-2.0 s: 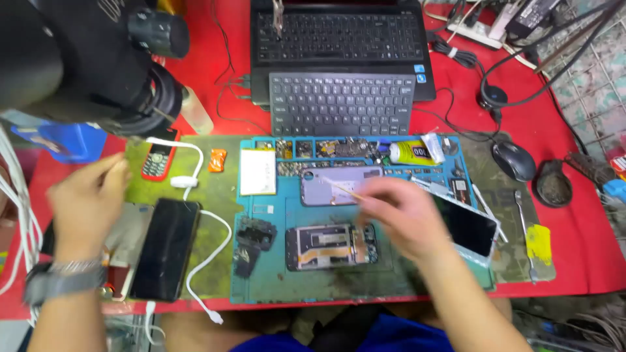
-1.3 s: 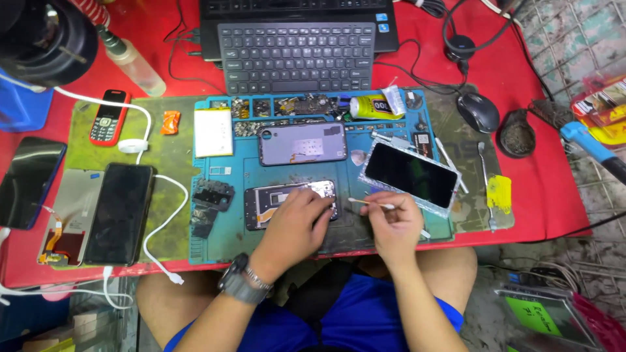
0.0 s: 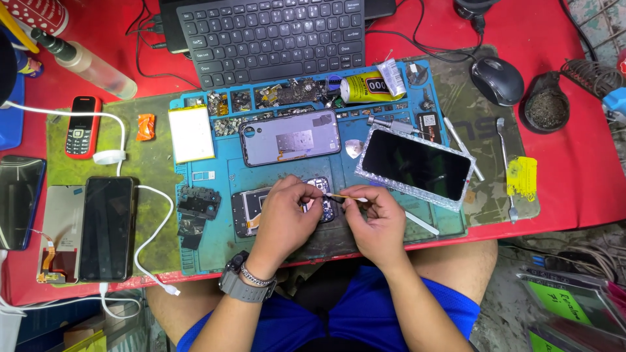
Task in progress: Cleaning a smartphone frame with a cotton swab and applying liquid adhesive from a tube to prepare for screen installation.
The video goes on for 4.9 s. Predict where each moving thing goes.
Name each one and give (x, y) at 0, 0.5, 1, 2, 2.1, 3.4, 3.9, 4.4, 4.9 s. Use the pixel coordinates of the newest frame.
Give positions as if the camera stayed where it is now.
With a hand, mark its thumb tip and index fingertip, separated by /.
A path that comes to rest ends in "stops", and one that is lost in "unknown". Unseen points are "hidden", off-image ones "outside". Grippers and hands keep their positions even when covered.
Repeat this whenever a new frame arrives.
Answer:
smartphone frame: (279, 207) (278, 207) (280, 207) (280, 207) (281, 207) (293, 232) (312, 314) (311, 319) (309, 312)
cotton swab: (344, 197) (345, 198) (343, 199) (342, 203) (344, 201) (375, 242) (350, 276) (346, 287) (339, 280)
left hand: (318, 201)/(320, 197) (320, 201)/(320, 197) (320, 200)/(320, 197) (320, 200)/(320, 197) (321, 200)/(321, 197) (286, 255)/(291, 206) (273, 260)/(311, 235) (278, 274)/(311, 244) (277, 269)/(306, 245)
right hand: (346, 198)/(350, 196) (347, 199)/(350, 198) (344, 201)/(345, 201) (343, 203)/(344, 202) (346, 202)/(348, 201) (379, 245)/(390, 246) (350, 282)/(360, 283) (345, 290)/(356, 293) (342, 283)/(352, 286)

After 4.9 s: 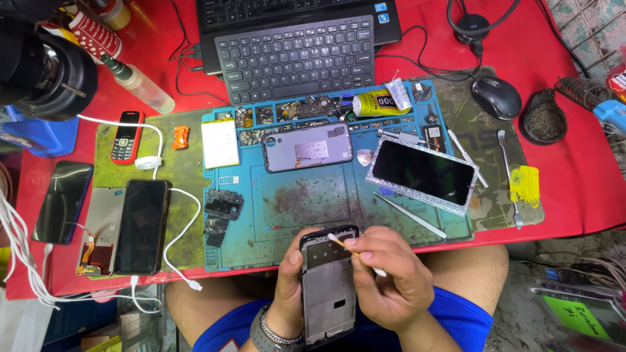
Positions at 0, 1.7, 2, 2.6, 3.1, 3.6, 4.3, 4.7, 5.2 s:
smartphone frame: (329, 286) (281, 303) (341, 304) (332, 304) (335, 304) (332, 305) (298, 308) (292, 303) (305, 302)
cotton swab: (356, 254) (500, 180) (500, 181) (500, 181) (499, 181) (499, 180) (498, 178) (492, 183) (468, 212)
left hand: (299, 252)/(324, 233) (351, 318)/(369, 326) (332, 333)/(326, 320) (318, 345)/(323, 309) (304, 342)/(325, 316) (305, 342)/(322, 310) outside/(290, 307) (278, 341)/(291, 298) (313, 347)/(301, 294)
right hand: (358, 258)/(367, 259) (496, 194)/(504, 189) (496, 195)/(504, 189) (495, 196)/(502, 190) (493, 196)/(500, 189) (493, 196)/(500, 190) (487, 188)/(491, 181) (506, 189)/(513, 183) (469, 215)/(475, 195)

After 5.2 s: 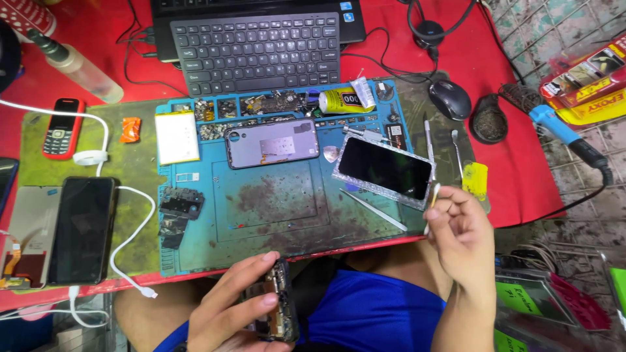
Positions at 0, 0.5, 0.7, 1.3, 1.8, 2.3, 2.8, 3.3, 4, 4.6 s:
smartphone frame: (277, 303) (287, 317) (287, 317) (286, 315) (290, 317) (288, 319) (290, 329) (293, 325) (269, 319) outside
cotton swab: (431, 207) (365, 304) (346, 326) (333, 317) (337, 325) (341, 330) (365, 328) (347, 325) (356, 304) (364, 280)
left hand: (286, 348)/(273, 295) outside/(283, 311) outside/(283, 315) outside/(282, 314) outside/(290, 316) outside/(284, 317) outside/(284, 323) outside/(288, 320) outside/(266, 308) outside/(147, 344)
right hand: (432, 210)/(438, 190) (362, 315)/(362, 295) (341, 318)/(345, 317) (327, 311)/(329, 310) (316, 326)/(322, 316) (321, 328)/(331, 323) (339, 337)/(354, 318) (330, 332)/(326, 317) (331, 310)/(338, 295) (363, 294)/(351, 275)

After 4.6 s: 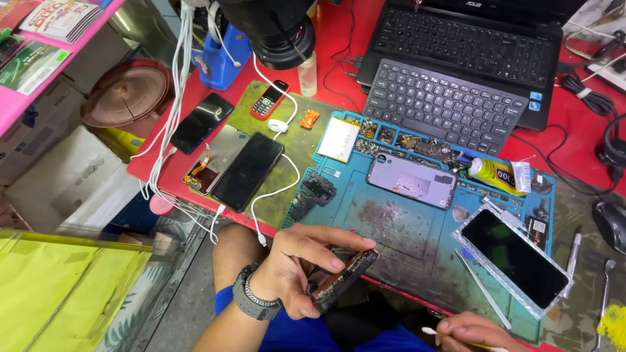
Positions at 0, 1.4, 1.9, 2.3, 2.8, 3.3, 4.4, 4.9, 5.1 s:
smartphone frame: (342, 280) (346, 291) (345, 297) (346, 298) (350, 299) (354, 298) (396, 322) stops
cotton swab: (464, 341) (464, 336) (463, 335) (462, 334) (461, 333) (459, 333) (458, 315) (463, 320) (479, 331)
left hand: (309, 311)/(341, 268) (312, 243)/(370, 231) (313, 251)/(352, 242) (312, 253)/(352, 242) (318, 257)/(355, 245) (322, 256)/(357, 241) (389, 287)/(417, 286) (387, 282)/(419, 282) (378, 272)/(419, 280)
right hand: outside/(453, 329) (447, 342)/(453, 322) (447, 341)/(452, 320) (445, 339)/(452, 320) (444, 339)/(452, 320) (446, 340)/(451, 319) (438, 310)/(446, 307) (441, 314)/(450, 309) (450, 316)/(471, 317)

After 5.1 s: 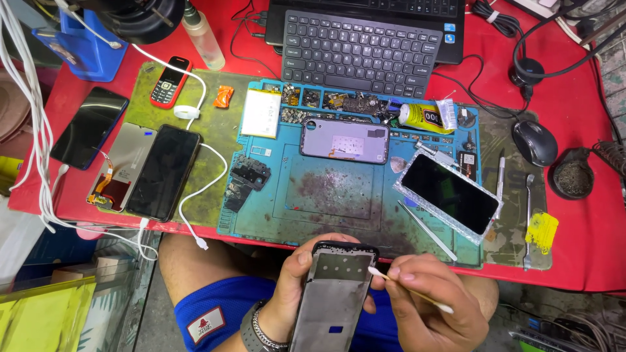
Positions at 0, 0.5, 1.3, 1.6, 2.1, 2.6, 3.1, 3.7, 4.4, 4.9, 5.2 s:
smartphone frame: (334, 298) (336, 298) (315, 259) (331, 238) (319, 214) (324, 220) (320, 222) (325, 223) (326, 224) (324, 234) (325, 234)
cotton swab: (410, 289) (421, 291) (472, 251) (516, 234) (508, 228) stops
replacement phone screen: (450, 195) (450, 195) (450, 195) (450, 195) (450, 195) (446, 191) (450, 193) (481, 200) (449, 194) stops
left hand: (310, 253)/(356, 247) (310, 253)/(357, 246) (293, 231)/(312, 200) (301, 227)/(302, 180) (282, 214)/(278, 174) (302, 237)/(292, 175) (297, 239)/(298, 182) (297, 237)/(299, 183) (294, 236)/(300, 182) (302, 249)/(303, 185) (302, 250)/(304, 185)
right hand: (387, 278)/(404, 274) (403, 287)/(425, 262) (465, 248)/(491, 218) (510, 237)/(565, 218) (427, 249)/(437, 231) (453, 217)/(462, 185) (449, 225)/(469, 186) (473, 228)/(498, 202) (447, 224)/(461, 194) (326, 195)/(319, 189) (312, 187)/(309, 193)

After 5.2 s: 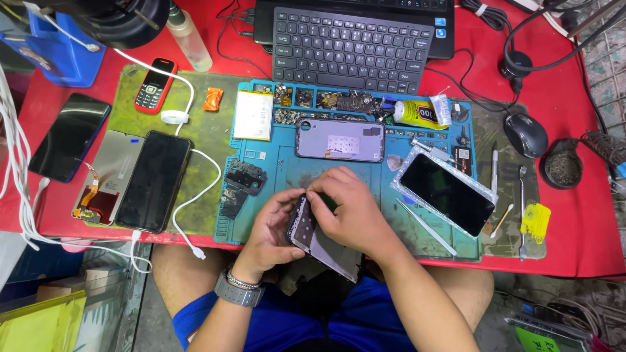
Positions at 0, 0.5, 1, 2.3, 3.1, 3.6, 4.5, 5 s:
smartphone frame: (325, 238) (320, 228) (319, 218) (319, 285) (340, 282) (333, 272) (328, 269) (333, 282)
replacement phone screen: (447, 195) (447, 195) (440, 192) (394, 272) (420, 253) (381, 228) (379, 224) (414, 260)
left hand: (302, 255)/(300, 188) (303, 253)/(294, 184) (299, 240)/(289, 183) (321, 285)/(352, 241) (331, 271)/(361, 234) (329, 285)/(338, 217) (319, 274)/(335, 212) (312, 278)/(348, 233)
right hand: (311, 191)/(307, 197) (340, 201)/(341, 208) (439, 223)/(449, 188) (440, 279)/(386, 266) (418, 288)/(437, 222) (443, 249)/(444, 237) (450, 241)/(448, 237) (442, 260)/(429, 222)

